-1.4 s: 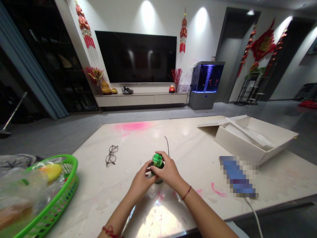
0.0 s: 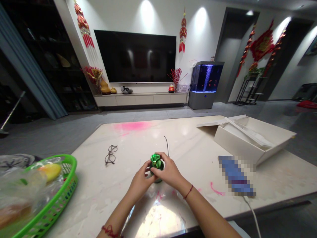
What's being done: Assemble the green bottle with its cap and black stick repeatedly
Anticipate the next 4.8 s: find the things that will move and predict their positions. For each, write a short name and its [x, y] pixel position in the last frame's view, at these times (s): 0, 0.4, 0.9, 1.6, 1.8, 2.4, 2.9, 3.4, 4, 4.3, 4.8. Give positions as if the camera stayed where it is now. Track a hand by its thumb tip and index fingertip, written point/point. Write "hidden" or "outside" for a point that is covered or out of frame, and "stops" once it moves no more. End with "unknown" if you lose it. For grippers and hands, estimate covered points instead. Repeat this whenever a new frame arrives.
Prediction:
shiny green cap: [156, 161] [156, 160] [156, 160] [160, 155] [162, 155] [165, 157] [167, 159] [169, 160] [169, 161] [168, 161] [169, 166]
right hand: [153, 169]/[154, 154] [152, 168]/[154, 153] [157, 167]/[157, 155] [161, 161]/[161, 151] [163, 161]/[163, 151] [166, 162]/[165, 152] [167, 164]/[167, 154] [169, 165]/[168, 157] [169, 167]/[167, 157] [168, 167]/[167, 156] [168, 171]/[167, 162]

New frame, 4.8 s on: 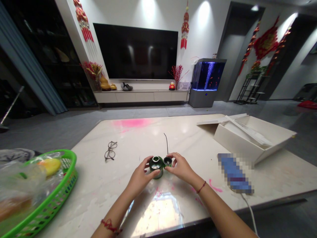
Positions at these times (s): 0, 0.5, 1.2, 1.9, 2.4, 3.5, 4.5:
shiny green cap: [168, 163] [168, 167] [178, 165] [176, 165] [174, 167] stops
thin black stick: [167, 144] [167, 144] [167, 144] [167, 144] [167, 144] [157, 145] [153, 141]
right hand: [167, 168]/[166, 159] [168, 173]/[166, 164] [179, 169]/[176, 161] [174, 171]/[175, 160] [171, 154]/[171, 158] [170, 153]/[170, 155] [169, 142]/[169, 139]

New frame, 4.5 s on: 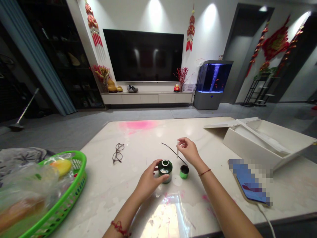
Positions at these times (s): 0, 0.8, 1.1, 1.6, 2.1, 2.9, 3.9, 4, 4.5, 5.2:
thin black stick: [174, 151] [174, 151] [174, 151] [174, 151] [174, 151] [174, 151] [174, 152] [174, 153] [172, 141] [161, 157]
small white tube: [178, 149] [167, 155] [166, 156] [165, 159] [164, 162] [165, 161] hidden hidden hidden hidden
left hand: [167, 176]/[163, 161] [167, 176]/[163, 161] [168, 176]/[164, 161] [167, 176]/[163, 160] [168, 176]/[164, 160] [168, 175]/[164, 160] [168, 176]/[164, 161] [167, 176]/[163, 161] [167, 176]/[160, 159] [140, 156]/[142, 152]
right hand: [178, 146]/[178, 142] [167, 145]/[167, 145] [166, 147]/[166, 149] [164, 156]/[164, 155] [165, 164]/[163, 163] [165, 159]/[164, 159] [188, 166]/[188, 164] [188, 166]/[188, 164] [188, 154]/[189, 157] [185, 164]/[184, 166]

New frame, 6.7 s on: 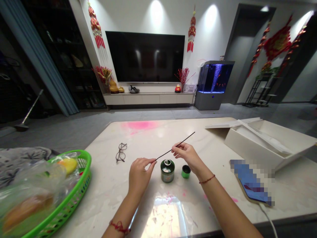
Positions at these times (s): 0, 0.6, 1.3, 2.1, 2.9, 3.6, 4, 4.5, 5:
thin black stick: [175, 146] [183, 137] [182, 138] [170, 143] [171, 144] [171, 144] [171, 144] [172, 147] [172, 147]
left hand: [156, 162]/[156, 162] [159, 162]/[158, 159] [166, 170]/[164, 160] [169, 175]/[166, 160] [167, 169]/[166, 159] [171, 178]/[166, 160] stops
right hand: [172, 147]/[174, 148] [179, 141]/[179, 142] [177, 146]/[178, 147] [168, 157]/[167, 158] [169, 158]/[168, 159] [169, 157]/[168, 158] [169, 158]/[168, 159] [169, 154]/[169, 156] [170, 151]/[169, 150]

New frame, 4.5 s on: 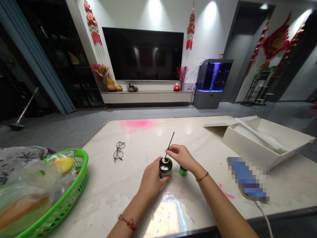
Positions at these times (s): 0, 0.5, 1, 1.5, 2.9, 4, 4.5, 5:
dark green glass bottle: [165, 169] [166, 168] [166, 168] [165, 169] [162, 166] [160, 148] [161, 143] [161, 141]
thin black stick: [169, 145] [170, 145] [170, 146] [170, 145] [166, 144] [162, 129] [162, 125] [161, 124]
left hand: [167, 177]/[164, 158] [167, 178]/[164, 158] [168, 178]/[164, 158] [164, 178]/[164, 158] [144, 169]/[151, 164] [149, 166]/[152, 166] [148, 167]/[153, 170] [148, 167]/[152, 169]
right hand: [166, 152]/[166, 154] [168, 149]/[166, 148] [177, 163]/[176, 157] [171, 175]/[169, 165] [159, 171]/[165, 158] [157, 153]/[162, 142] [157, 147]/[162, 137] [158, 146]/[163, 138]

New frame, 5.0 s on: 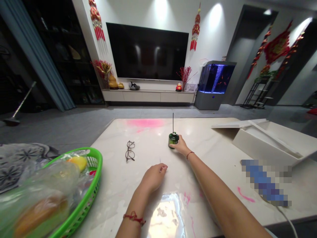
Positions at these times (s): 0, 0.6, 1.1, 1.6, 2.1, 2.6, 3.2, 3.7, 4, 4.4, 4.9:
left hand: [166, 167]/[168, 169] [165, 169]/[165, 169] [164, 170]/[163, 179] [168, 176]/[165, 175] [169, 173]/[165, 172] [167, 172]/[164, 171] [169, 171]/[164, 171] [168, 174]/[165, 173] [167, 174]/[165, 173] [168, 173]/[165, 173] [171, 166]/[166, 176]
right hand: [170, 145]/[175, 137] [170, 146]/[173, 139] [173, 148]/[173, 141] [171, 148]/[173, 140] [170, 146]/[174, 139] [170, 146]/[171, 139] [170, 139]/[176, 134] [170, 140]/[173, 135] [171, 142]/[172, 135] [172, 142]/[173, 136] [170, 140]/[174, 138]

